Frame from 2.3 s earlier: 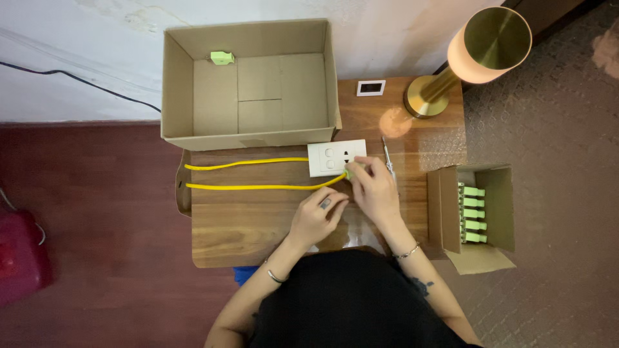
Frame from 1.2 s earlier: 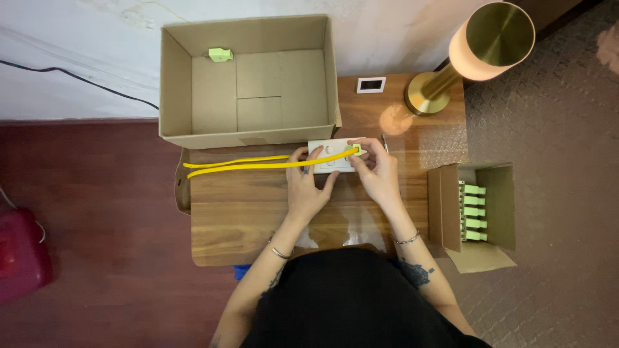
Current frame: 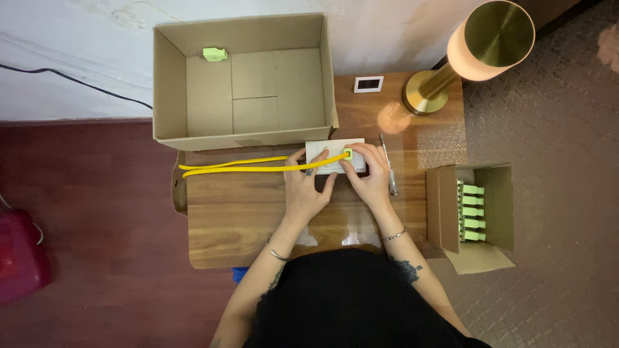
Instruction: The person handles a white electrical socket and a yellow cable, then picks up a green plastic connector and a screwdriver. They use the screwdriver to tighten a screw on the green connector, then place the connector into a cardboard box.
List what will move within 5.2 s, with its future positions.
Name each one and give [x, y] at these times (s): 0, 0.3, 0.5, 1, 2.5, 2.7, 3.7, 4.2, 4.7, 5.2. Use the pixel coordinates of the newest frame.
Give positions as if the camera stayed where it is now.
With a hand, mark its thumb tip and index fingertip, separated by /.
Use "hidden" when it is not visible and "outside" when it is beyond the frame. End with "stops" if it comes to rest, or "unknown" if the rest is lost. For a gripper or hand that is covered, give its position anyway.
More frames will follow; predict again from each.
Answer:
left hand: [335, 175]/[328, 152] [335, 174]/[328, 152] [334, 175]/[328, 152] [333, 174]/[325, 153] [323, 160]/[317, 149] [323, 160]/[317, 149] [339, 177]/[327, 149] stops

